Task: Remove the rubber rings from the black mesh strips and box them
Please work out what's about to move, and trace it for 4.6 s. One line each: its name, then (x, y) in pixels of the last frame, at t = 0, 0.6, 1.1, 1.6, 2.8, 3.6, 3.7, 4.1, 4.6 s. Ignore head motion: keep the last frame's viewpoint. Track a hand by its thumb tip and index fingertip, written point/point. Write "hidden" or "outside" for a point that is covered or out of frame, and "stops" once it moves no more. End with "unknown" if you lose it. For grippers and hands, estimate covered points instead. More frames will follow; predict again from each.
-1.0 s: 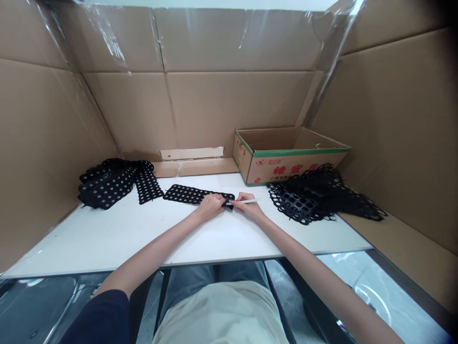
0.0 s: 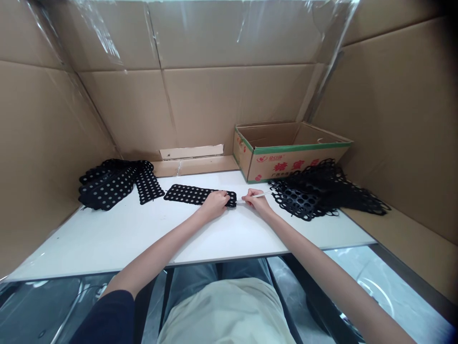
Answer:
black perforated mesh strip: (200, 196) (199, 196) (199, 195) (203, 197) (237, 202) stops
slim white hand tool: (251, 198) (251, 199) (249, 199) (254, 208) (221, 190) (216, 196) (216, 196) (216, 197) (220, 194)
left hand: (224, 205)/(226, 203) (232, 206)/(231, 205) (231, 204)/(230, 204) (230, 205)/(235, 201) (195, 201)/(198, 201) stops
right hand: (241, 198)/(250, 201) (241, 198)/(249, 202) (239, 200)/(246, 203) (246, 207)/(247, 209) (212, 192)/(218, 196) (208, 198)/(212, 199) (208, 198)/(212, 200) (209, 200)/(210, 200) (217, 195)/(219, 197)

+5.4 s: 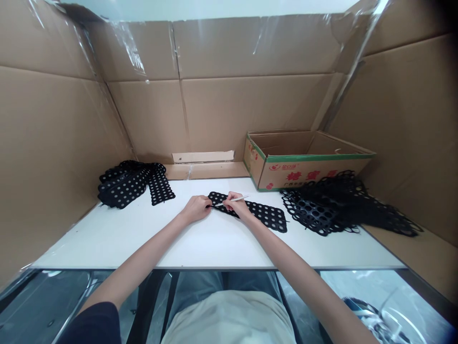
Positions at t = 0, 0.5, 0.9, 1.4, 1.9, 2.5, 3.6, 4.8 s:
black perforated mesh strip: (248, 209) (247, 209) (247, 210) (247, 210) (242, 209) (242, 209) (242, 209) (236, 208)

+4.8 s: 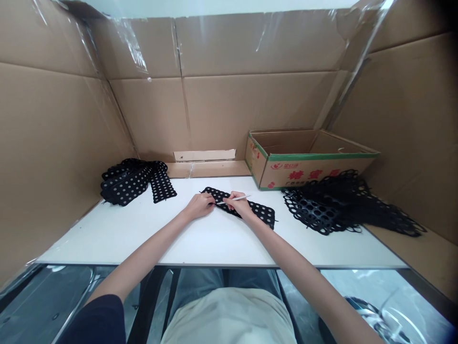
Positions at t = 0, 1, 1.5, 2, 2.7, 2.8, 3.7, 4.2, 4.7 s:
black perforated mesh strip: (238, 206) (237, 206) (232, 203) (232, 203) (231, 204) (231, 204) (231, 204) (225, 204) (225, 203)

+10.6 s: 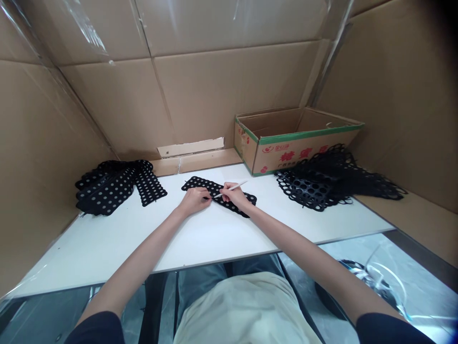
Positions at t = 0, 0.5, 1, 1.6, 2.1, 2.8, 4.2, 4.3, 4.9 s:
slim white hand tool: (230, 189) (230, 189) (232, 188) (232, 187) (229, 190) (230, 190) (232, 177) (235, 176) (244, 172)
right hand: (221, 190)/(226, 194) (220, 191)/(225, 194) (221, 190)/(226, 194) (222, 190)/(228, 193) (218, 192)/(224, 195) (221, 191)/(225, 193) (230, 175)/(231, 170) (233, 173)/(237, 166) (244, 166)/(240, 171)

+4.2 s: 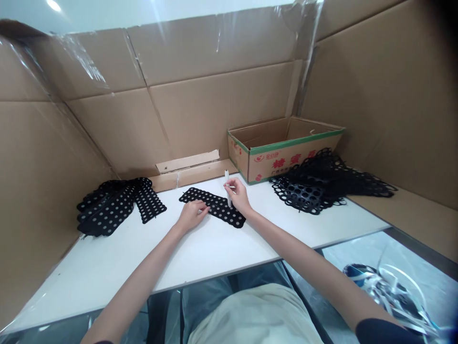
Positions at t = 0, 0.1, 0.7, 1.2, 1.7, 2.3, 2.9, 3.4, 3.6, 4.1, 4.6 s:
slim white hand tool: (228, 188) (231, 187) (239, 182) (238, 184) (223, 214) (225, 226) (225, 227) (225, 227) (225, 226) (227, 224) (224, 232)
left hand: (208, 207)/(206, 214) (208, 208)/(206, 214) (211, 210)/(208, 216) (211, 209)/(208, 216) (225, 211)/(231, 207) (227, 221)/(236, 226) (227, 222)/(234, 230) (226, 223)/(234, 232) (227, 224)/(233, 233) (229, 222)/(237, 229) (227, 220)/(235, 231)
right hand: (226, 186)/(227, 182) (228, 184)/(232, 177) (238, 177)/(236, 181) (235, 180)/(235, 189) (221, 216)/(226, 223) (220, 233)/(229, 233) (222, 235)/(227, 237) (222, 237)/(230, 239) (223, 237)/(231, 240) (221, 235)/(226, 235) (218, 231)/(218, 232)

